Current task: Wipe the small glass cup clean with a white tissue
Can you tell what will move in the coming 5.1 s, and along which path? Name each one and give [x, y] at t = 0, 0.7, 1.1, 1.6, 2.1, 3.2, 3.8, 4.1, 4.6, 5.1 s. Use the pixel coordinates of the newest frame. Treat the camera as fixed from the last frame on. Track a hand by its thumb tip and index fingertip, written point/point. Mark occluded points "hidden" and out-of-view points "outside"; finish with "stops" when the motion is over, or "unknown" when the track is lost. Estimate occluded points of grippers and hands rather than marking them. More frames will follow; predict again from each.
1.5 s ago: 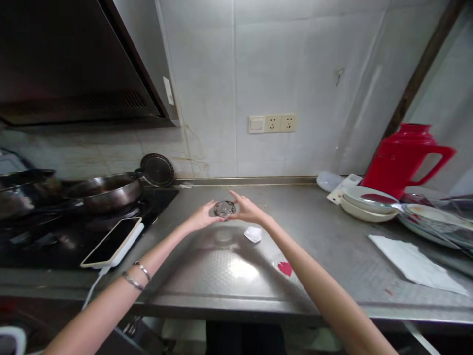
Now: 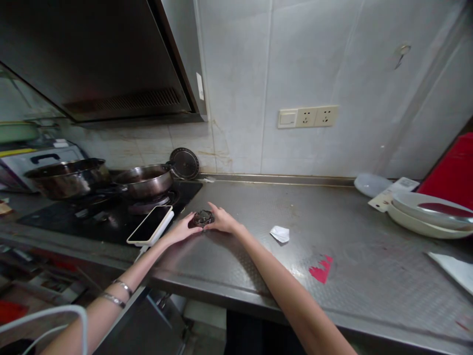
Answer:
small glass cup: [203, 219] [205, 220] [205, 220] [205, 220] [205, 220] [205, 220] [204, 218] [203, 218] [204, 218] [226, 212]
small folded white tissue: [280, 234] [280, 234] [280, 234] [280, 231] [279, 228] [205, 227] [204, 226] [203, 225] [203, 226] [225, 220]
left hand: [201, 228]/[199, 213] [238, 225]/[239, 217] [280, 234]/[279, 230] [277, 227]/[279, 230] [277, 225]/[277, 215] [199, 230]/[197, 231] [205, 227]/[190, 214] [207, 228]/[200, 215] [203, 228]/[202, 217] [224, 223]/[222, 209]
right hand: [204, 230]/[208, 202] [275, 214]/[267, 213] [294, 220]/[285, 217] [291, 219]/[285, 216] [282, 221]/[277, 215] [217, 221]/[212, 217] [209, 232]/[209, 209] [209, 234]/[205, 207] [209, 232]/[204, 212] [233, 228]/[228, 206]

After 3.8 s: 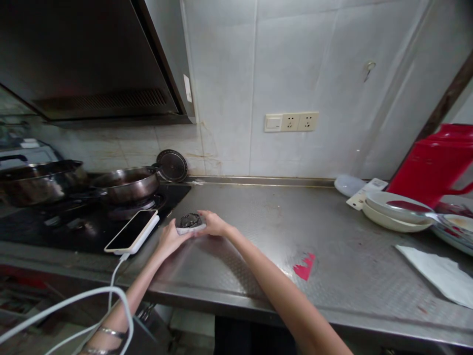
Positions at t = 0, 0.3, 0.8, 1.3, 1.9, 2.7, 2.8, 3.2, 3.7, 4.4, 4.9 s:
small glass cup: [191, 222] [189, 222] [190, 222] [214, 214] [278, 214] [281, 222] [281, 222] [282, 223] [282, 224] [284, 224] [285, 227]
small folded white tissue: [191, 230] [189, 229] [190, 230] [213, 223] [273, 223] [274, 231] [274, 231] [274, 233] [273, 234] [274, 234] [280, 243]
left hand: [192, 231]/[176, 219] [193, 232]/[186, 218] [188, 233]/[188, 221] [210, 226]/[208, 212] [273, 227]/[273, 212] [273, 233]/[274, 218] [273, 233]/[275, 218] [274, 234]/[275, 220] [273, 236]/[274, 223] [274, 239]/[274, 222] [265, 239]/[268, 221]
right hand: [195, 236]/[195, 212] [195, 238]/[192, 211] [195, 236]/[191, 216] [220, 230]/[215, 209] [284, 230]/[277, 208] [284, 236]/[278, 214] [284, 236]/[278, 215] [284, 237]/[278, 216] [284, 240]/[277, 217] [288, 242]/[280, 215] [297, 244]/[292, 238]

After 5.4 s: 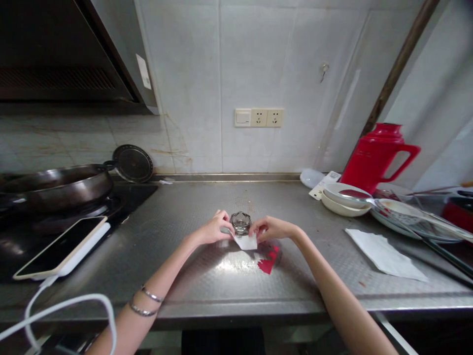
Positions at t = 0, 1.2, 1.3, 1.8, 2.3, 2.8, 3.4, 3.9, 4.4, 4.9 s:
small folded white tissue: [246, 242] [243, 217] [243, 215] [240, 216] [238, 217] [239, 223] hidden hidden hidden [237, 221]
left hand: [235, 238]/[235, 236] [239, 218]/[240, 219] [238, 216]/[239, 218] [236, 213]/[238, 212] [234, 221]/[229, 206] [244, 236]/[235, 210] [242, 234]/[240, 222] [243, 235]/[240, 220] stops
right hand: [256, 243]/[250, 239] [246, 215]/[246, 215] [246, 214]/[246, 215] [243, 215]/[242, 216] [243, 217]/[239, 219] [250, 231]/[241, 225] [237, 233]/[234, 225] [236, 222]/[235, 222] [234, 220]/[237, 225] [238, 226]/[244, 233]

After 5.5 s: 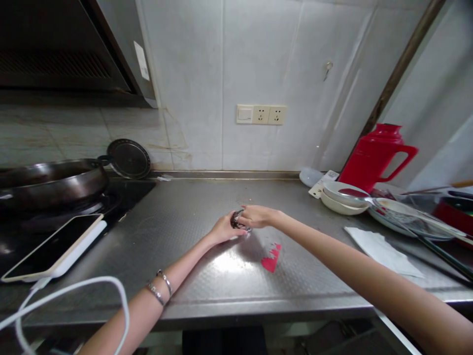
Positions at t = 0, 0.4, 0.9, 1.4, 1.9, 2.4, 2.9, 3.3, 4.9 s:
left hand: [246, 234]/[243, 215] [246, 234]/[243, 216] [248, 235]/[242, 216] [249, 231]/[240, 208] [247, 230]/[238, 208] [247, 232]/[238, 208] [249, 232]/[240, 205] [249, 239]/[244, 208] unknown
right hand: [240, 222]/[246, 227] [238, 221]/[243, 224] [243, 225]/[249, 229] [258, 228]/[244, 226] [255, 227]/[243, 222] [252, 229]/[239, 228] [253, 229]/[248, 225] [258, 228]/[254, 229] [250, 223]/[252, 224]

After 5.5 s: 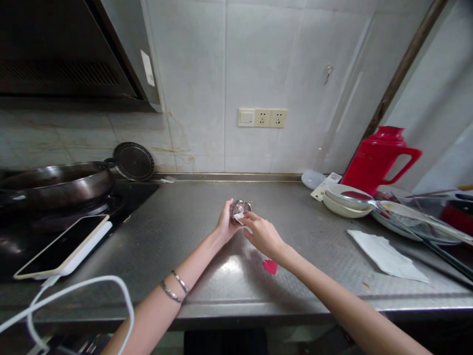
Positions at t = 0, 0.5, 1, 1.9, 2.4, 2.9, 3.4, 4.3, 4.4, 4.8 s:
small folded white tissue: [239, 216] [244, 220] [239, 219] [245, 224] [241, 227] [246, 221] [244, 224] [244, 225] [244, 224] [238, 221]
left hand: [233, 199]/[242, 205] [237, 200]/[248, 207] [236, 201]/[241, 205] [241, 205]/[250, 210] [236, 202]/[242, 206] [237, 200]/[252, 206] [242, 204]/[249, 208] [240, 204]/[249, 212] [240, 204]/[249, 211] [234, 202]/[242, 208]
right hand: [247, 229]/[239, 223] [255, 224]/[254, 227] [253, 227]/[245, 226] [256, 227]/[254, 229] [243, 235]/[235, 226] [257, 225]/[252, 227] [259, 233]/[247, 231] [254, 228]/[254, 230] [255, 227]/[254, 229] [241, 231]/[237, 226]

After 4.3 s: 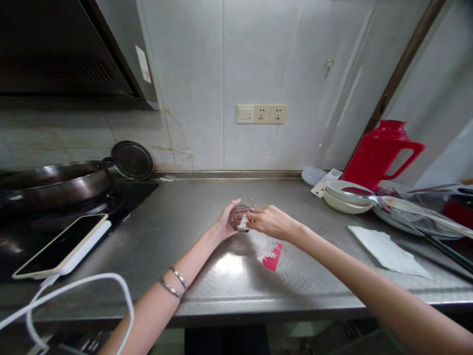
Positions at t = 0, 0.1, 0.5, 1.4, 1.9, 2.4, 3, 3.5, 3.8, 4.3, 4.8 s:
right hand: [253, 225]/[253, 228] [255, 224]/[254, 227] [241, 228]/[236, 224] [254, 230]/[245, 227] [251, 225]/[245, 225] [252, 227]/[245, 226] [247, 226]/[242, 223] [257, 227]/[248, 227] [243, 232]/[237, 227] [254, 223]/[249, 227] [243, 231]/[238, 225]

